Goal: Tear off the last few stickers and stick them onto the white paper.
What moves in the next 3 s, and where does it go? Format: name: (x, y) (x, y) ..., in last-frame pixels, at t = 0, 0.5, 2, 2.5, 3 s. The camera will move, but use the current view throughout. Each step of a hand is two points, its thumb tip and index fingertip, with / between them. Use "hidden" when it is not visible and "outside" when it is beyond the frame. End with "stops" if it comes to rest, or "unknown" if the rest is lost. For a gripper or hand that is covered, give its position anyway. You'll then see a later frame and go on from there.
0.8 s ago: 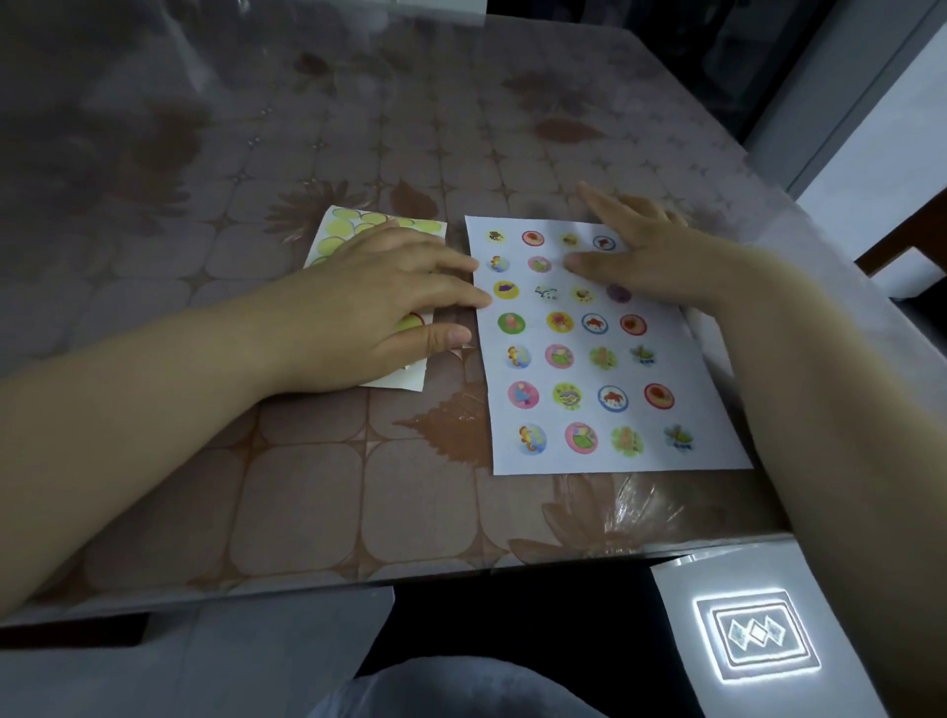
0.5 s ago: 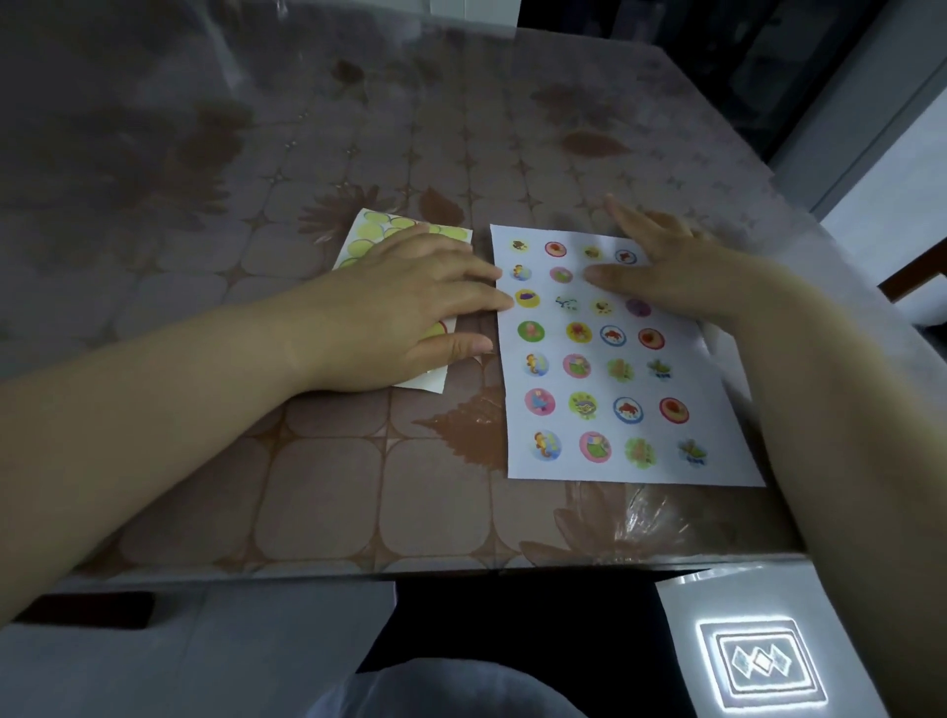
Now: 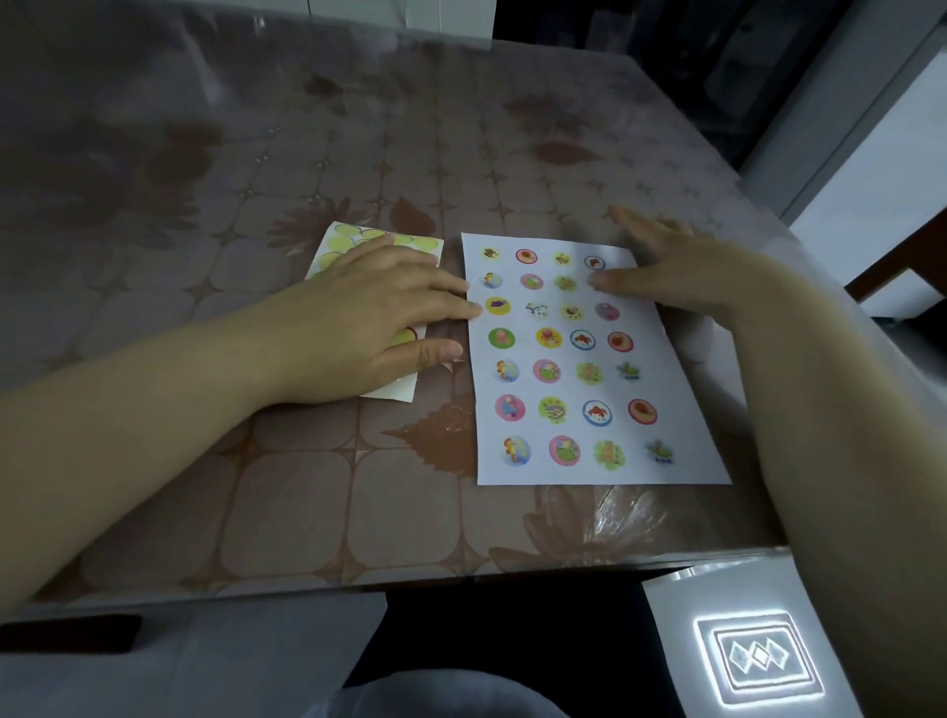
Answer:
right hand: (585, 276)/(611, 200) (483, 288)/(521, 191) (553, 303)/(577, 207) (588, 306)/(591, 214) (486, 307)/(495, 208)

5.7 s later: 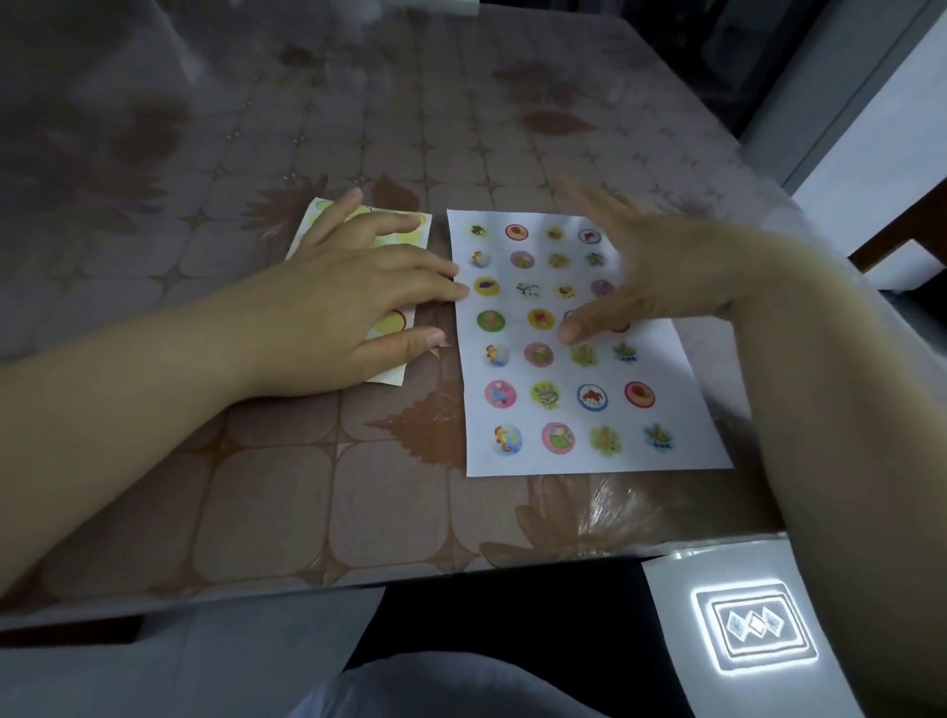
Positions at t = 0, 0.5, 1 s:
right hand: (549, 338)/(547, 180) (603, 368)/(568, 212) (503, 371)/(485, 198)

